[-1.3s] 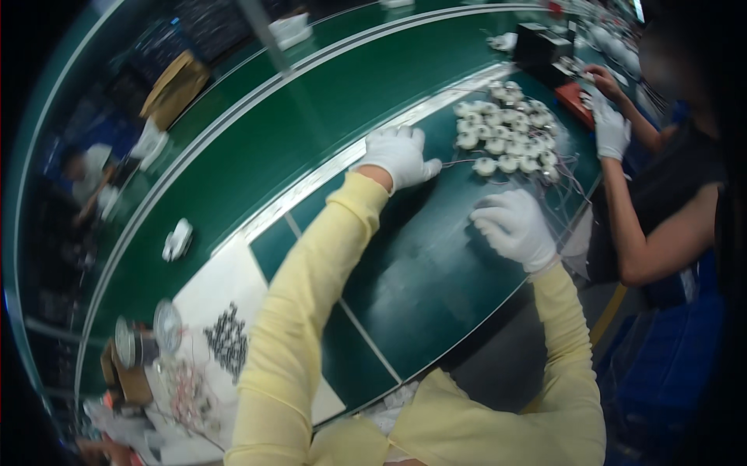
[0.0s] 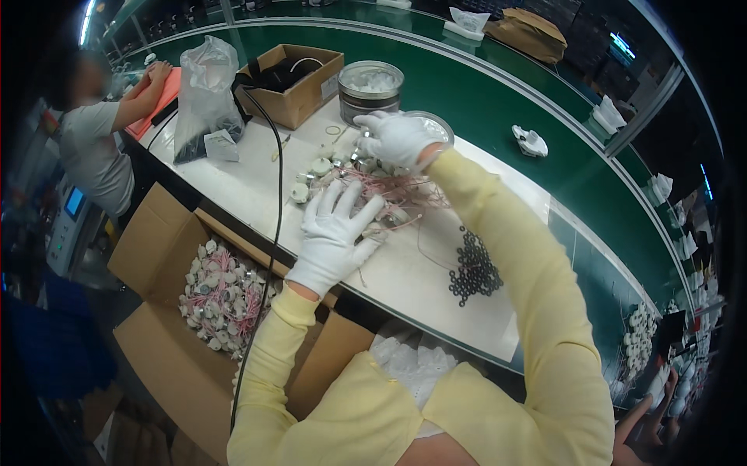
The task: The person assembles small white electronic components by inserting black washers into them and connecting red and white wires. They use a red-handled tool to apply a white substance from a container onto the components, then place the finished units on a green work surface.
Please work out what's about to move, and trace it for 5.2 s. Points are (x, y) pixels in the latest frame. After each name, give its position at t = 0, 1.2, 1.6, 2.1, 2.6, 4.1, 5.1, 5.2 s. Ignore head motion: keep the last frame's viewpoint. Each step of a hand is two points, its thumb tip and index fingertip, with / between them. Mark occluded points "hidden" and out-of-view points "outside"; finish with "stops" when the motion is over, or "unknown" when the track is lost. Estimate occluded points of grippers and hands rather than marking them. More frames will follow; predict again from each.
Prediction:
white round component with wires: hidden (434, 204) (434, 200) (439, 189) (598, 151) (584, 345) (589, 373) (600, 379)
pile of black washers: (474, 267) (474, 267) (474, 267) (474, 267) (474, 267) (490, 238) (484, 255) (484, 255)
pile of white components with red wires: (362, 186) (372, 208) (372, 200) (362, 193) (362, 193) (362, 193) (378, 189) (368, 185)
left hand: (378, 238)/(376, 199) (340, 189)/(322, 153) (321, 218)/(311, 165) (442, 217)/(452, 188) (460, 276)/(469, 266) (480, 296)/(479, 249) (435, 245)/(451, 217) (432, 228)/(442, 207)
right hand: (358, 145)/(357, 123) (441, 210)/(440, 195) (444, 199)/(442, 178) (440, 205)/(435, 189) (615, 142)/(581, 117) (599, 341)/(583, 338) (590, 373)/(583, 351) (599, 370)/(592, 360)

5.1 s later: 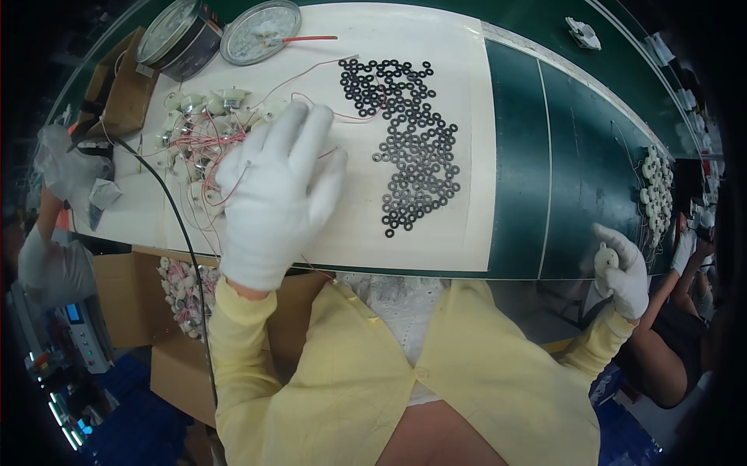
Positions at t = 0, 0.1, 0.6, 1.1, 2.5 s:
white round component with wires: (606, 266) (621, 272) (518, 189) (503, 195) (473, 200)
white round component with wires: hidden hidden hidden (326, 210) (330, 230)
left hand: (324, 159)/(323, 115) (316, 136)/(313, 105) (331, 171)/(332, 145) (322, 213)/(316, 180) (339, 220)/(328, 184)
right hand: (607, 270)/(594, 231) (618, 263)/(608, 241) (521, 188)/(524, 166) (509, 192)/(503, 176) (475, 198)/(473, 183)

